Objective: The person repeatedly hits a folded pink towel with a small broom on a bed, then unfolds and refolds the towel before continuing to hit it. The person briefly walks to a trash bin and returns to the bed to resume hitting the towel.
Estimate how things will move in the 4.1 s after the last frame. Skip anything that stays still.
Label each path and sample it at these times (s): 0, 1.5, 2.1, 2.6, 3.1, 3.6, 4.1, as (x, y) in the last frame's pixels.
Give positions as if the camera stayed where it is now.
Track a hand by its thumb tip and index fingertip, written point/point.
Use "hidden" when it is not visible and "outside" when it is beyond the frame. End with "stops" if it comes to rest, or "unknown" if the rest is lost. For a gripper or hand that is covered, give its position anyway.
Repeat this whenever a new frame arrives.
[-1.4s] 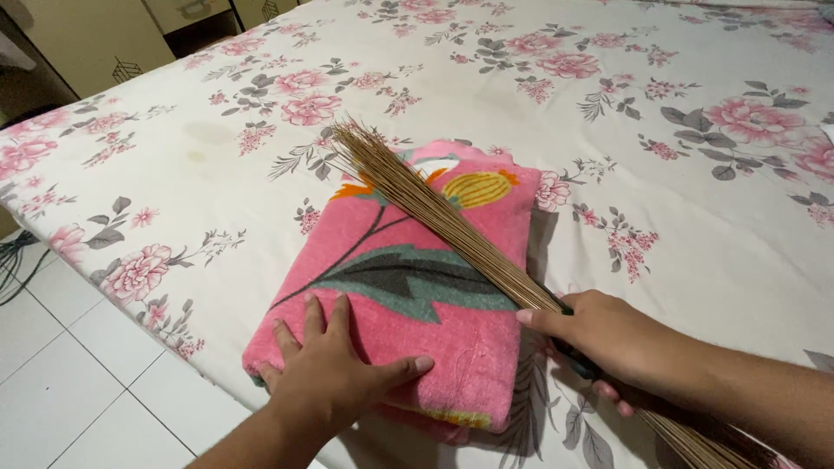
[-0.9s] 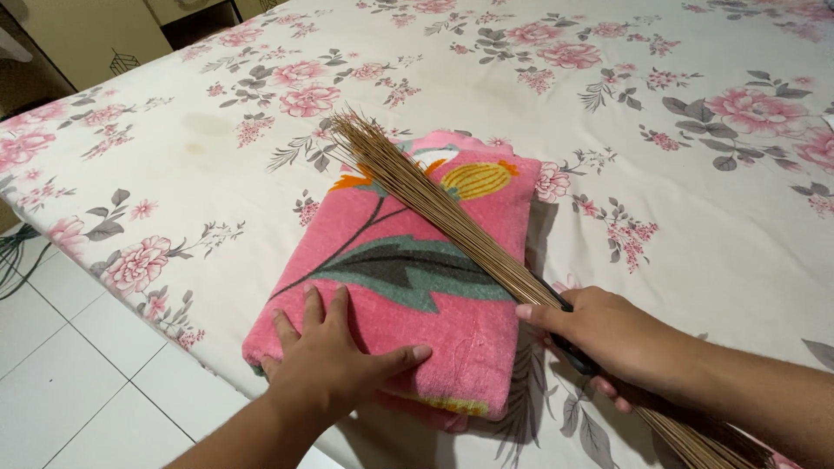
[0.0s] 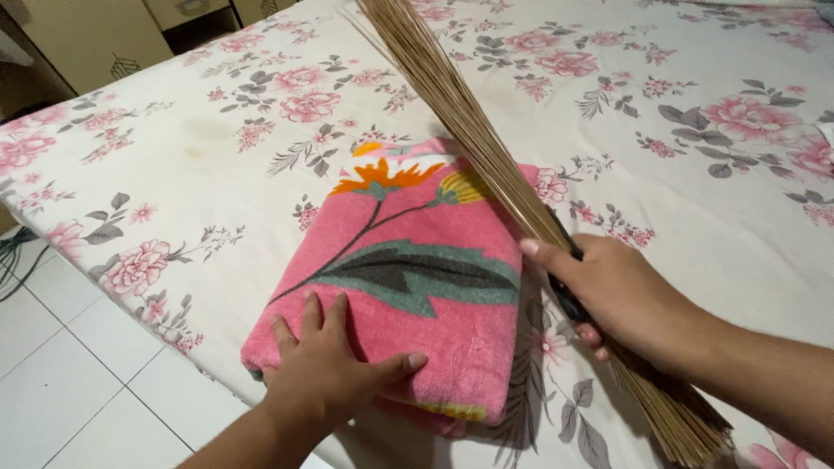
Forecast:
small brown stick broom: (534, 219) (540, 270) (543, 263) (522, 297) (498, 254) (467, 218) (416, 258)
left hand: (426, 361)/(341, 297) (423, 367)/(341, 296) (422, 366)/(341, 298) (423, 369)/(341, 298) (421, 373)/(340, 300) (421, 374)/(338, 300) (364, 326)/(284, 287)
right hand: (526, 247)/(550, 287) (542, 300)/(580, 328) (539, 282)/(574, 320) (517, 313)/(556, 346) (508, 295)/(540, 317) (484, 286)/(487, 283) (456, 329)/(463, 326)

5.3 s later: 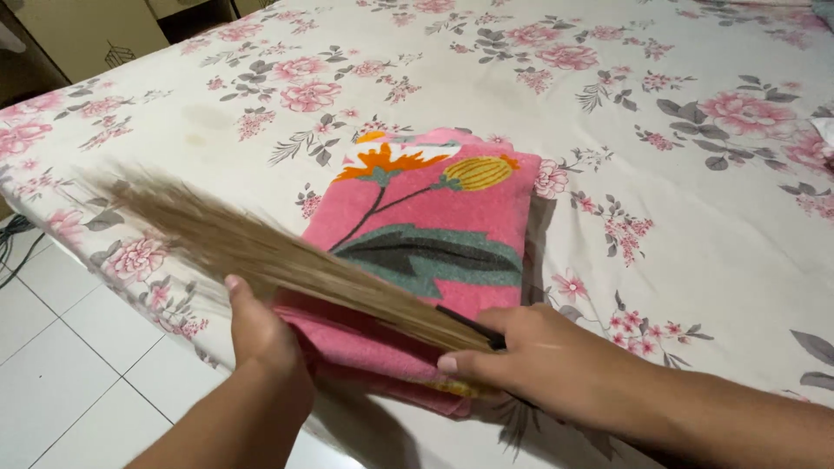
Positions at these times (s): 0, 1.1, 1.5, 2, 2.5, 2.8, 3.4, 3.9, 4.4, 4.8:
small brown stick broom: (424, 322) (410, 206) (406, 246) (429, 267) (502, 270) (512, 220) (485, 273) (486, 232) (490, 224) (497, 279)
left hand: (335, 288)/(300, 273) (353, 292)/(336, 280) (349, 302)/(342, 302) (362, 313)/(355, 285) (441, 343)/(395, 283) (445, 319)/(383, 278) (425, 329)/(396, 307) (420, 344)/(403, 335) (420, 333)/(399, 331) (414, 341)/(393, 340)
right hand: (459, 333)/(463, 331) (422, 267)/(426, 262) (410, 264)/(443, 300) (418, 281)/(455, 313) (504, 295)/(534, 298) (512, 238)/(554, 296) (492, 284)/(514, 328) (488, 262)/(507, 304) (496, 258)/(515, 309) (490, 287)/(540, 336)

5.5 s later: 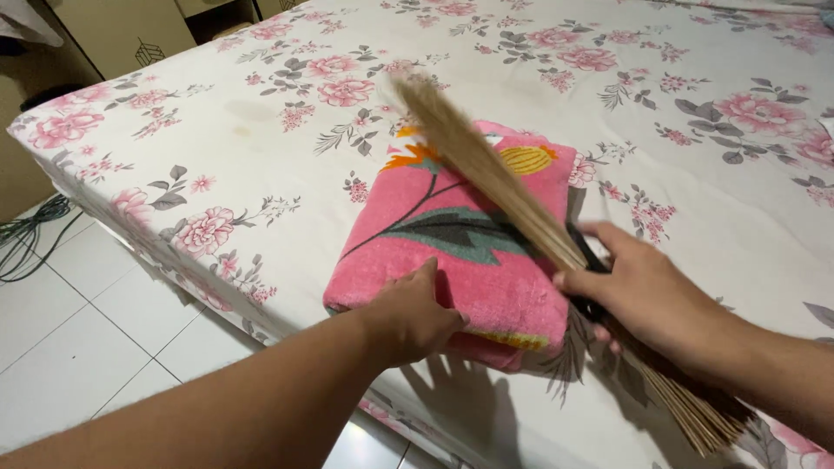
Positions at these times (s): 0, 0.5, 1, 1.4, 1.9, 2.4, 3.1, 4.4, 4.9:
small brown stick broom: (547, 237) (586, 200) (594, 248) (593, 241) (573, 255) (558, 244) (528, 199) (499, 293) (581, 228)
left hand: (463, 319)/(427, 254) (469, 317)/(426, 256) (470, 326)/(427, 264) (466, 330)/(428, 270) (468, 330)/(437, 275) (457, 319)/(438, 305) (443, 328)/(425, 289) (443, 332)/(419, 271) (451, 330)/(441, 256)
right hand: (560, 280)/(557, 231) (589, 228)/(583, 170) (604, 279)/(587, 223) (603, 276)/(589, 219) (582, 285)/(573, 225) (571, 279)/(548, 217) (548, 258)/(527, 188) (521, 330)/(493, 251) (587, 289)/(578, 233)

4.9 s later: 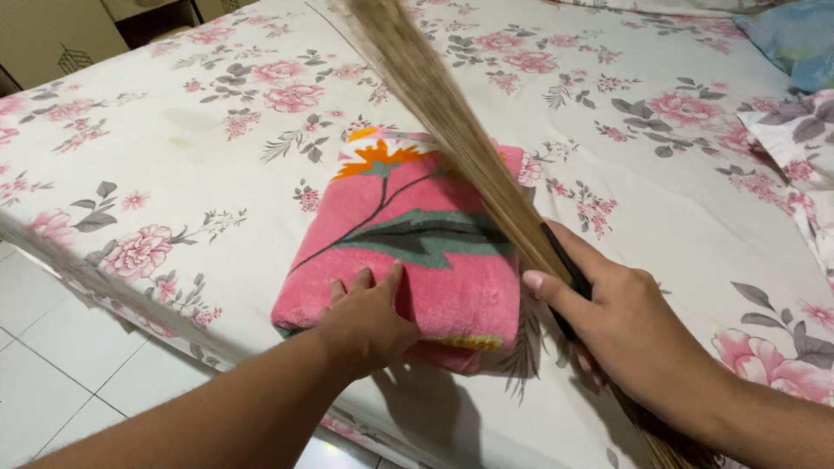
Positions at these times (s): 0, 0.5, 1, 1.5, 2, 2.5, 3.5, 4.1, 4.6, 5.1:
small brown stick broom: (524, 228) (560, 180) (579, 180) (579, 164) (531, 180) (513, 204) (450, 250) (462, 327) (498, 311) (523, 277)
left hand: (406, 335)/(396, 260) (399, 338)/(400, 279) (391, 345)/(400, 304) (390, 346)/(392, 298) (395, 347)/(392, 296) (396, 346)/(395, 294) (343, 254)/(309, 248) (338, 245)/(340, 289) (343, 259)/(379, 314) (429, 313)/(387, 252)
right hand: (531, 287)/(523, 232) (551, 216)/(550, 222) (565, 209)/(564, 181) (561, 196)/(572, 177) (523, 228)/(529, 190) (507, 245)/(523, 250) (489, 292)/(493, 298) (496, 323)/(503, 334) (510, 346)/(522, 364) (522, 300)/(536, 320)

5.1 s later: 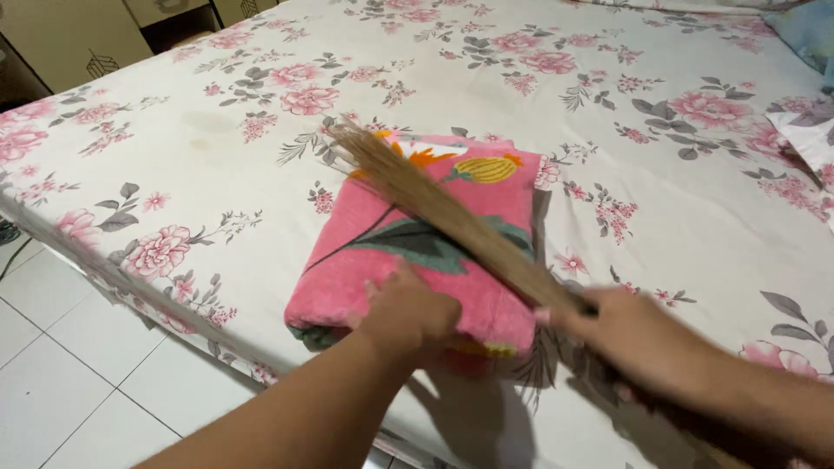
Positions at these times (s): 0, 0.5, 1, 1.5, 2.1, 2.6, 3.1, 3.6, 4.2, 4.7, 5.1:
small brown stick broom: (537, 284) (546, 267) (560, 254) (604, 268) (621, 205) (595, 244) (561, 256) (552, 309) (509, 291) (535, 350) (544, 196)
left hand: (439, 320)/(396, 257) (473, 359)/(453, 288) (470, 366)/(448, 313) (481, 369)/(463, 329) (494, 376)/(460, 327) (461, 365)/(413, 300) (433, 354)/(371, 287) (446, 330)/(339, 301) (430, 333)/(337, 305) (430, 334)/(335, 304) (463, 350)/(391, 297)
right hand: (536, 309)/(550, 330) (541, 294)/(564, 319) (557, 285)/(580, 316) (603, 294)/(619, 324) (633, 219)/(659, 275) (599, 269)/(625, 294) (578, 290)/(589, 306) (558, 341)/(574, 348) (525, 328)/(506, 299) (552, 387)/(555, 377) (542, 273)/(551, 278)

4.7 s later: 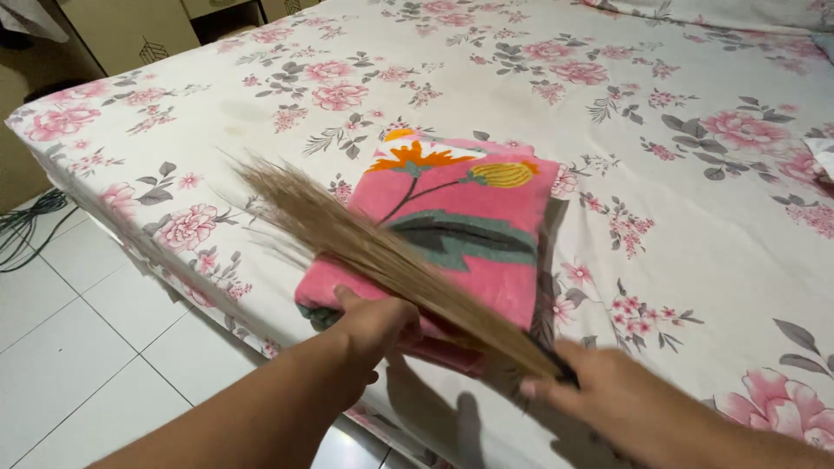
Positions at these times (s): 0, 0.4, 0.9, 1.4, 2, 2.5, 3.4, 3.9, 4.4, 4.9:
small brown stick broom: (511, 344) (526, 196) (586, 159) (557, 155) (598, 148) (636, 166) (620, 268) (565, 325) (523, 238) (482, 217)
left hand: (412, 319)/(329, 286) (441, 337)/(382, 284) (433, 323)/(430, 308) (455, 324)/(454, 292) (470, 346)/(444, 291) (441, 323)/(428, 262) (441, 327)/(438, 297) (451, 338)/(445, 283) (421, 243)/(370, 235) (348, 219)/(312, 245)
right hand: (522, 378)/(529, 371) (518, 268)/(529, 275) (546, 189)/(571, 211) (529, 186)/(557, 211) (565, 166)/(591, 191) (602, 209)/(620, 225) (621, 304)/(638, 336) (566, 344)/(588, 364) (526, 292)/(538, 288) (499, 320)/(529, 332)

